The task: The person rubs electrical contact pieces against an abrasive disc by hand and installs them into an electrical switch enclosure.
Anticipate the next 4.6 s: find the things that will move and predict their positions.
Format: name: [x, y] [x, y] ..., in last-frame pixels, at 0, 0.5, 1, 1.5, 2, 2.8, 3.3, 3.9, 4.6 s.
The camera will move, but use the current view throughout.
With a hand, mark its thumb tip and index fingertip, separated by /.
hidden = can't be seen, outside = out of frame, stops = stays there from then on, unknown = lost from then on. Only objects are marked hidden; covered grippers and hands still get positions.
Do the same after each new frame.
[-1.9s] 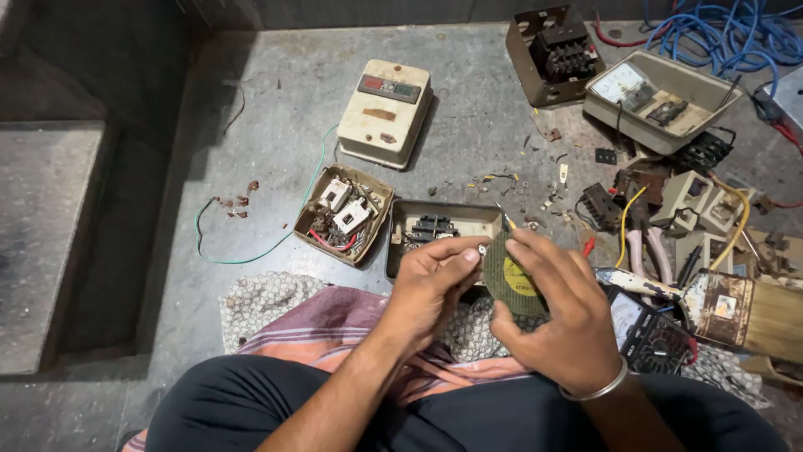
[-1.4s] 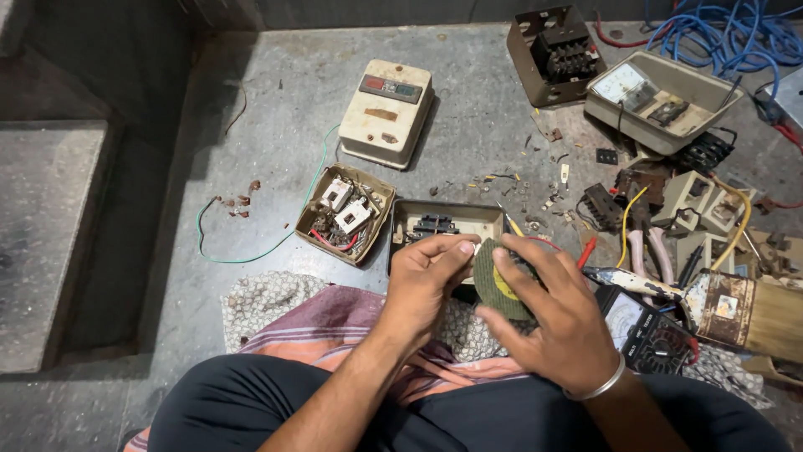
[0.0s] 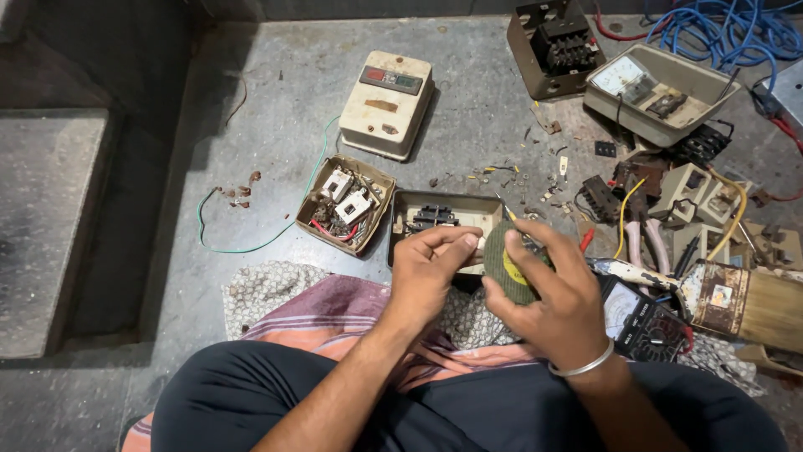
green abrasive disc with yellow label: [516, 262] [500, 274] [503, 271] [512, 262] [494, 277] [505, 261] [494, 277] [501, 264] [486, 278]
right hand: [490, 282]/[509, 234] [476, 294]/[491, 249] [480, 290]/[497, 244] [485, 276]/[505, 229] [470, 293]/[484, 252] [481, 276]/[500, 231] [475, 294]/[485, 251] [477, 285]/[492, 237] [464, 298]/[475, 258]

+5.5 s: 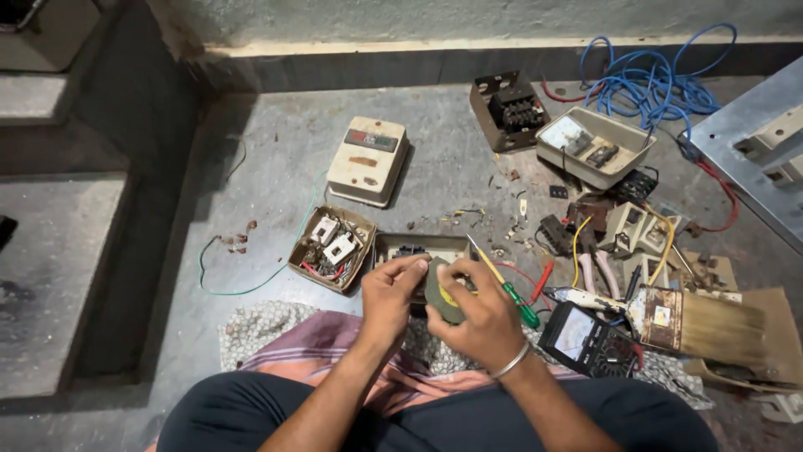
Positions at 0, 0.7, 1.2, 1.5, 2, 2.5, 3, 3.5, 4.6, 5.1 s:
green abrasive disc with yellow label: [448, 291] [462, 270] [447, 291] [447, 292] [445, 299] [465, 287] [465, 283] [451, 297] [463, 280] [456, 279]
right hand: [431, 308]/[438, 271] [445, 288]/[456, 251] [434, 304]/[439, 270] [435, 304]/[439, 273] [434, 315]/[434, 281] [450, 301]/[458, 266] [448, 300]/[458, 262] [436, 314]/[443, 282] [449, 294]/[454, 260] [442, 295]/[447, 260]

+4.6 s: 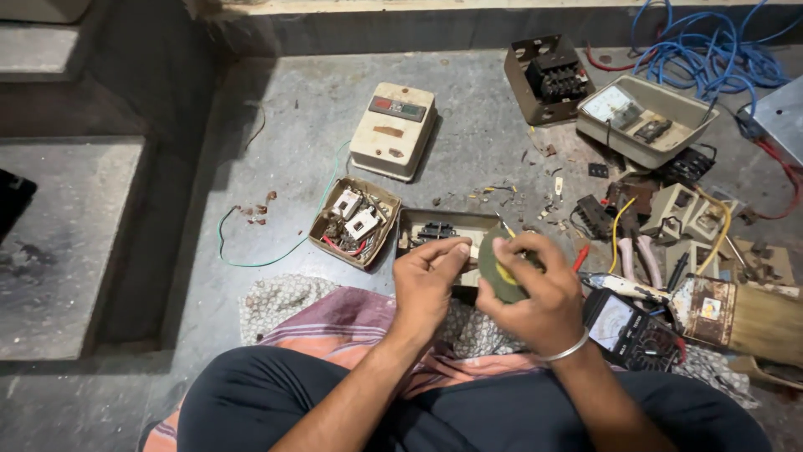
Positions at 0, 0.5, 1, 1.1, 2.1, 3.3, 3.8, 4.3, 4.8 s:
green abrasive disc with yellow label: [506, 265] [499, 264] [491, 280] [516, 258] [494, 276] [504, 277] [499, 289] [505, 281] [526, 281]
right hand: [489, 279]/[499, 243] [481, 279]/[492, 243] [474, 297]/[480, 264] [490, 278]/[503, 240] [477, 292]/[487, 253] [488, 296]/[495, 256] [482, 307]/[488, 268] [486, 299]/[496, 259] [503, 300]/[518, 260]

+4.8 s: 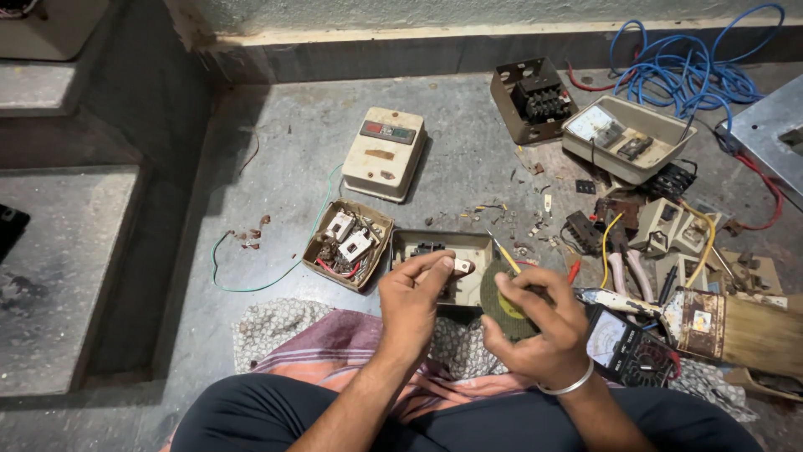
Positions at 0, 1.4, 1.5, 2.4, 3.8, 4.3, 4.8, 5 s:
green abrasive disc with yellow label: [511, 299] [484, 300] [486, 296] [492, 291] [490, 297] [496, 288] [528, 287] [510, 296]
right hand: [489, 318]/[501, 278] [465, 322]/[473, 284] [471, 316]/[479, 280] [474, 309]/[483, 276] [471, 319]/[477, 267] [477, 308]/[486, 254] [535, 277]/[520, 250] [510, 270]/[493, 277]

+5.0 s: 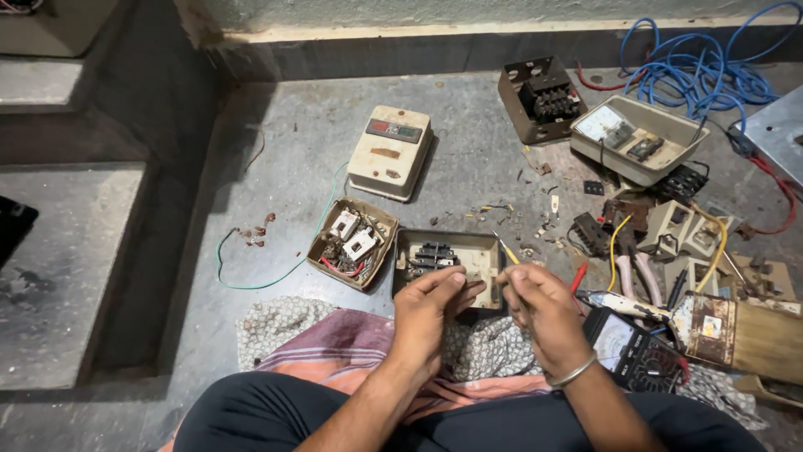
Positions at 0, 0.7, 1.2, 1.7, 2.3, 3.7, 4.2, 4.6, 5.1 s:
green abrasive disc with yellow label: [518, 299] [511, 307] [517, 285] [518, 292] [513, 299] [529, 288] [535, 284] [526, 281] [524, 280]
small metal contact piece: [470, 277] [487, 293] [477, 288] [479, 292] [477, 294] [487, 292] [485, 285] [487, 291] [493, 305]
left hand: [457, 278]/[466, 271] [476, 291]/[489, 291] [468, 286]/[475, 291] [471, 285]/[476, 293] [469, 285]/[476, 288] [475, 288]/[485, 291] [476, 282]/[483, 285] [479, 288]/[485, 288] [488, 299]/[492, 298]
right hand: [518, 274]/[501, 279] [506, 276]/[494, 281] [518, 265]/[512, 254] [519, 273]/[520, 261] [507, 282]/[505, 255] [528, 269]/[532, 245] [522, 276]/[542, 236] [511, 275]/[531, 235] [507, 276]/[522, 232]

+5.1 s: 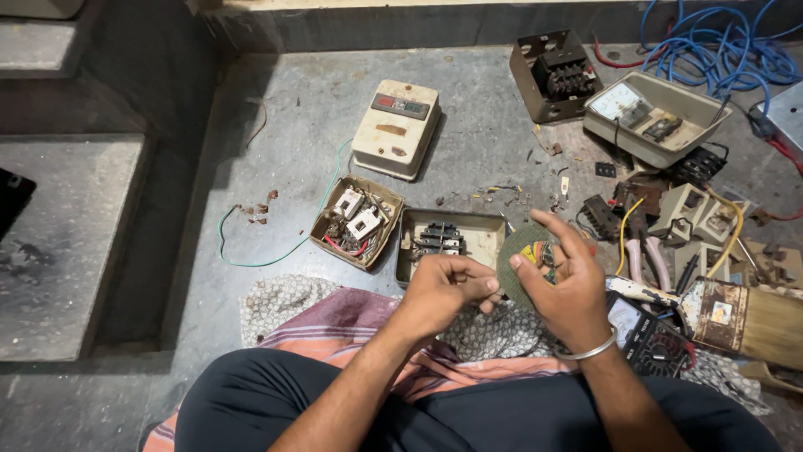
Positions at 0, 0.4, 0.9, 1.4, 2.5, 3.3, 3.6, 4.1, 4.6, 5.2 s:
green abrasive disc with yellow label: [533, 265] [534, 267] [535, 265] [536, 265] [530, 266] [553, 264] [524, 276] [517, 269] [535, 258] [526, 263]
small metal contact piece: [499, 290] [500, 295] [511, 307] [496, 282] [488, 279] [474, 259] [492, 264] [484, 266] [481, 272] [486, 274]
left hand: [494, 284]/[498, 283] [497, 289]/[501, 290] [510, 299]/[511, 302] [491, 279]/[496, 270] [483, 277]/[489, 281] [465, 256]/[466, 255] [477, 266]/[482, 265] [474, 266]/[473, 265] [477, 273]/[477, 276] [477, 267]/[484, 270]
right hand: [515, 261]/[532, 215] [518, 263]/[537, 218] [524, 252]/[551, 217] [524, 258]/[546, 215] [521, 258]/[540, 214] [543, 255]/[568, 215] [512, 267]/[532, 224] [495, 275]/[526, 222] [523, 257]/[543, 204] [515, 259]/[540, 212]

